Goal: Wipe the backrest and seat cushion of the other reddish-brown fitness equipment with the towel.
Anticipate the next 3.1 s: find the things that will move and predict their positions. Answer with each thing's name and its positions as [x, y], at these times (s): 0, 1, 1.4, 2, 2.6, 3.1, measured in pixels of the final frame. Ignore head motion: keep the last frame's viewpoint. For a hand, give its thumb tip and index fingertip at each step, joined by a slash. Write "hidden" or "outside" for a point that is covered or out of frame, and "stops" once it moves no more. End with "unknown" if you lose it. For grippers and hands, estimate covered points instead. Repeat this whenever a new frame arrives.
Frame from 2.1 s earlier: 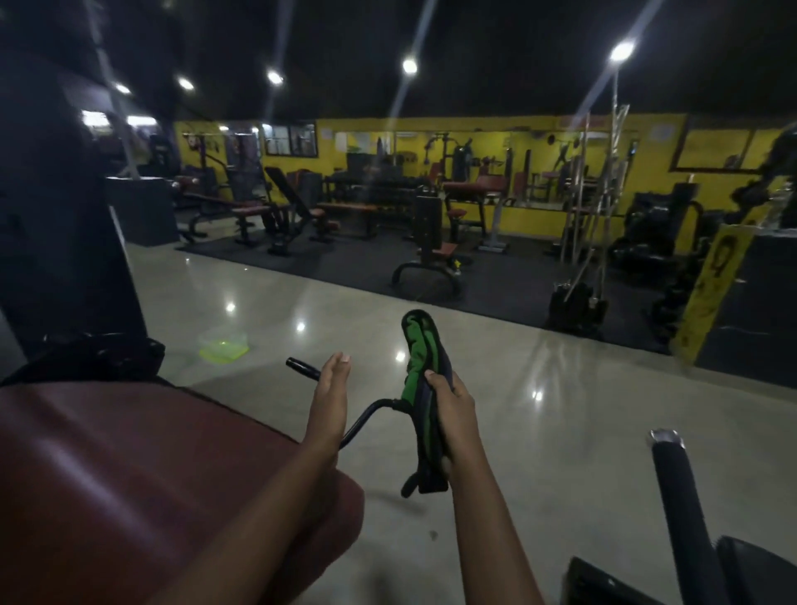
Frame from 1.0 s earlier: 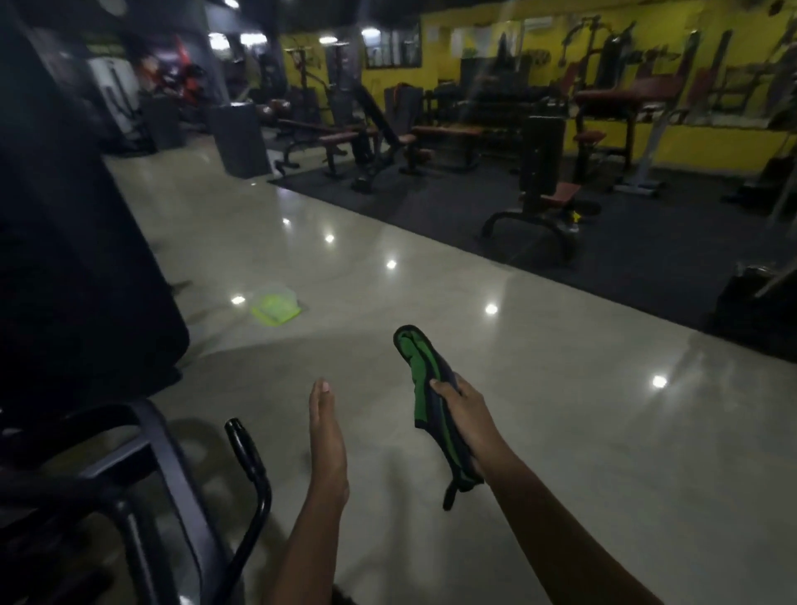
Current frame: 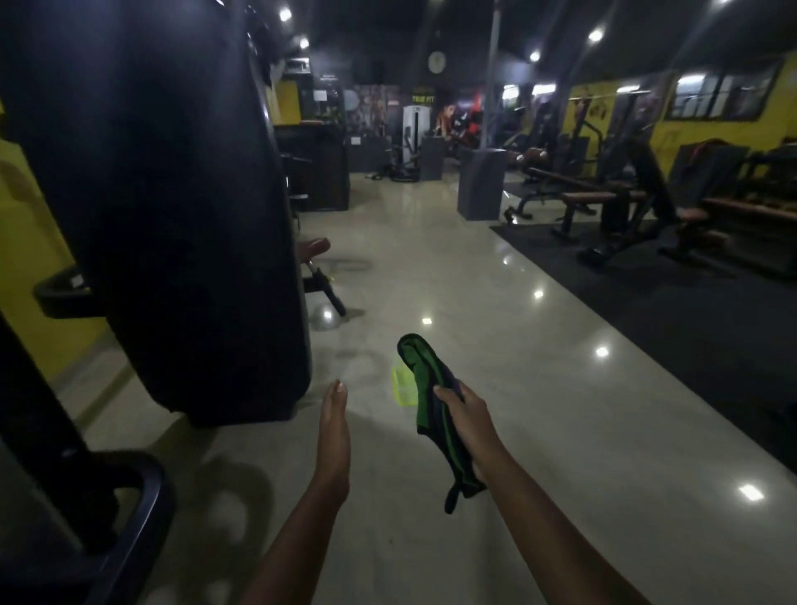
green and dark gray towel: [437, 409] [373, 232] [349, 216] [315, 197] [268, 186] [238, 182]
left hand: [344, 381]/[340, 370] [330, 223]/[328, 226] [322, 196]/[318, 201] [292, 189]/[286, 191] [243, 183]/[233, 189] [224, 184]/[212, 193]
right hand: [434, 382]/[430, 375] [371, 222]/[369, 225] [348, 207]/[346, 207] [313, 190]/[311, 194] [266, 180]/[263, 182] [235, 184]/[228, 176]

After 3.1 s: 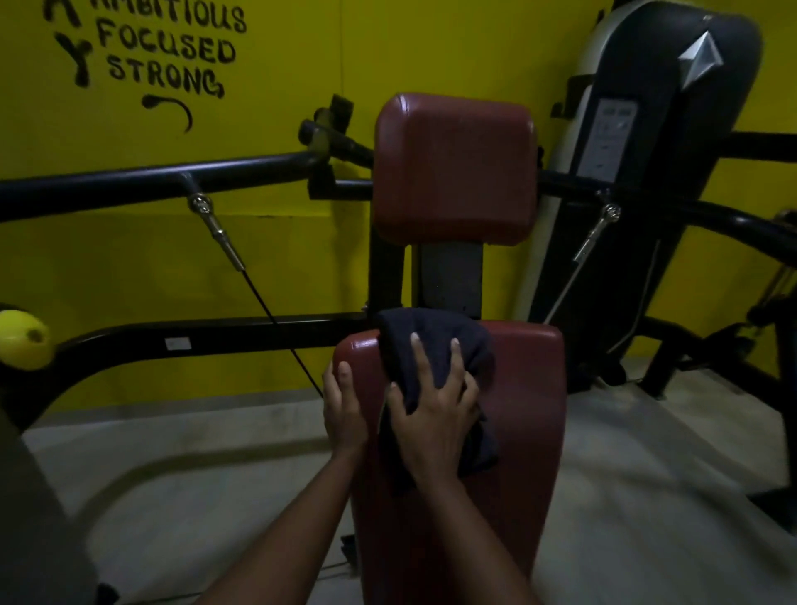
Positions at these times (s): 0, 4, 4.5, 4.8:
left hand: [340, 361]/[337, 354] [410, 554]/[373, 504] [408, 555]/[374, 511] [401, 565]/[358, 524]

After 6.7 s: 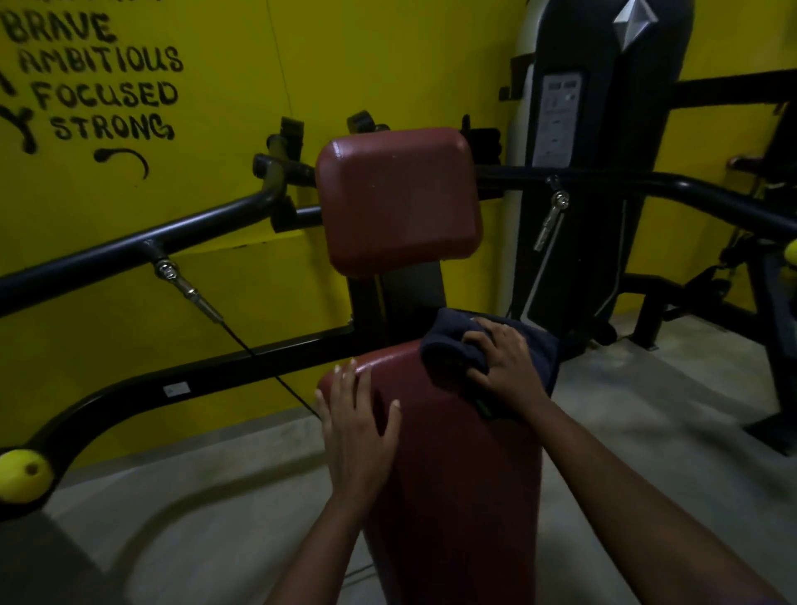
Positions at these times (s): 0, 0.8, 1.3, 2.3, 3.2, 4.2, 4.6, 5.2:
green and dark gray towel: [488, 358] [537, 436] [539, 434] [533, 590] outside [347, 469] [353, 512] [367, 552]
left hand: [403, 399]/[376, 365] [481, 426]/[482, 377] [499, 495]/[519, 458] [502, 566]/[522, 528] [413, 552]/[420, 544] [335, 428]/[315, 424] [345, 486]/[352, 489] [356, 530]/[368, 525]
right hand: [467, 361]/[470, 333] [541, 433]/[544, 429] [545, 422]/[543, 416] [541, 570]/[533, 569] [420, 558]/[401, 547] [378, 405]/[361, 369] [394, 462]/[372, 428] [426, 545]/[403, 522]

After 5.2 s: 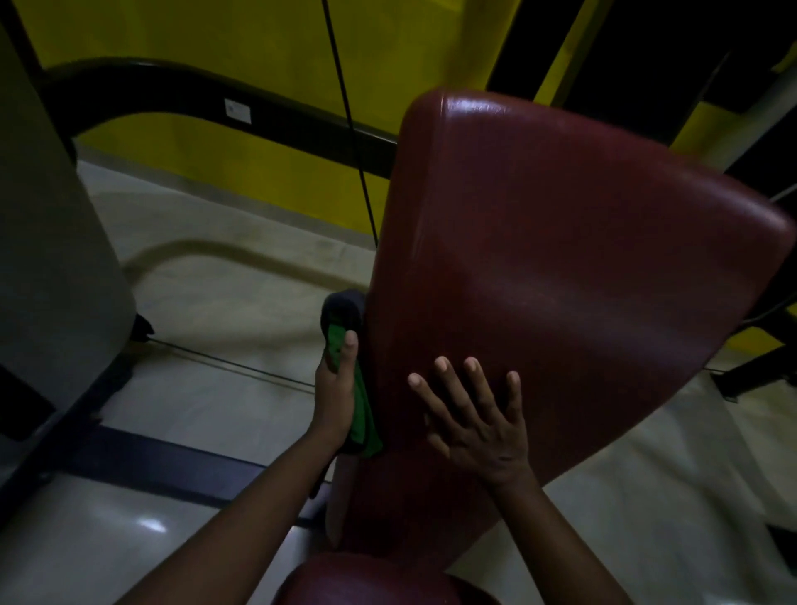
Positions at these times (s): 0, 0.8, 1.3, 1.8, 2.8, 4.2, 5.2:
green and dark gray towel: [350, 372] [338, 447] [294, 477] [432, 503] outside outside outside
left hand: [352, 340]/[366, 348] [333, 417]/[354, 422] [292, 418]/[313, 426] [459, 339]/[572, 431] outside outside outside
right hand: [423, 410]/[416, 368] [424, 405]/[417, 371] [415, 460]/[402, 396] [446, 423]/[512, 346] outside outside outside

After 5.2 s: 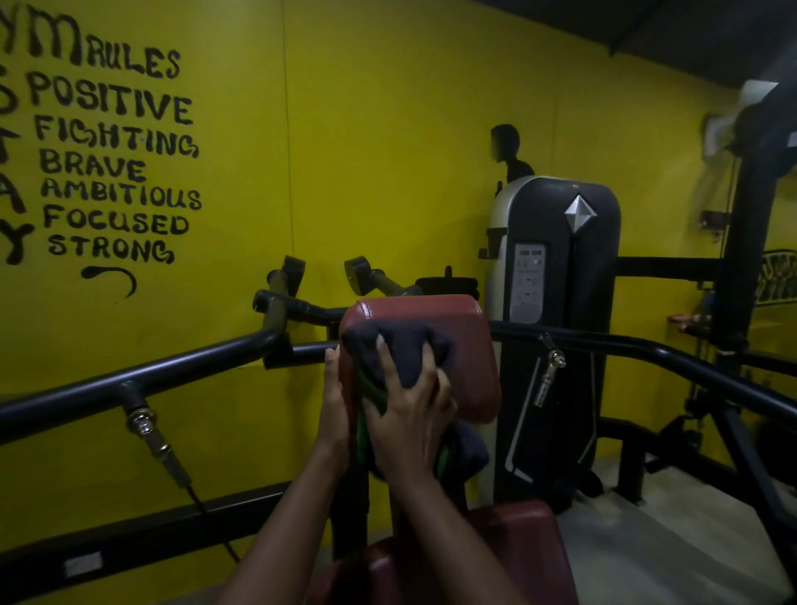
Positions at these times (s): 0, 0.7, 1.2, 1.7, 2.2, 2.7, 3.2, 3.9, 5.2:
green and dark gray towel: [408, 389] [426, 343] [447, 406] outside hidden hidden hidden hidden outside
left hand: [340, 355]/[375, 347] [342, 344]/[359, 345] [359, 349]/[352, 351] outside unknown
right hand: [361, 375]/[381, 332] [392, 334]/[406, 296] [422, 418]/[438, 388] outside unknown

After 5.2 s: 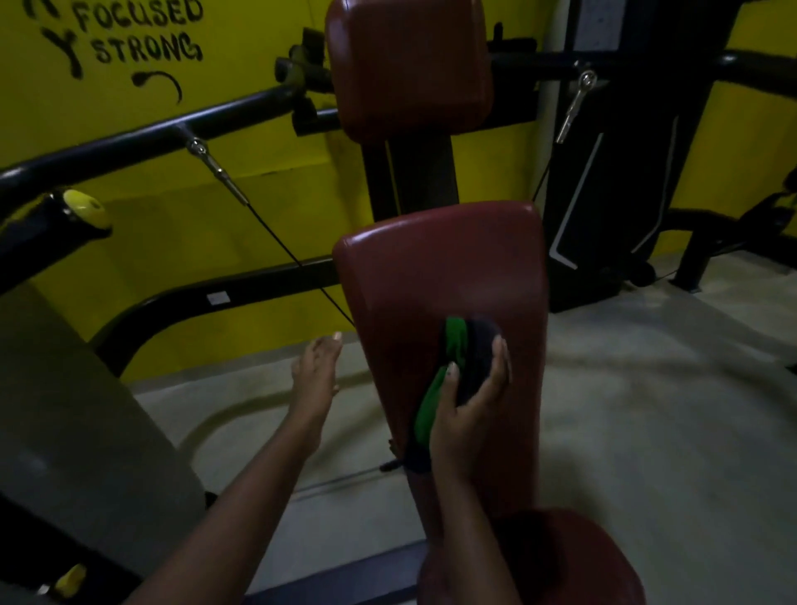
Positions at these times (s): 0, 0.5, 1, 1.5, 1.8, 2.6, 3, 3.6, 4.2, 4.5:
green and dark gray towel: [455, 380] [405, 311] [428, 277] [433, 306] [471, 364] hidden hidden [460, 495] outside outside
left hand: [340, 328]/[330, 332] [360, 295]/[351, 288] [364, 297]/[340, 281] [374, 301]/[343, 280] [392, 351]/[358, 317] unknown
right hand: [452, 350]/[488, 324] [373, 309]/[371, 268] [396, 259]/[410, 219] [407, 274]/[435, 253] [457, 346]/[486, 340] unknown

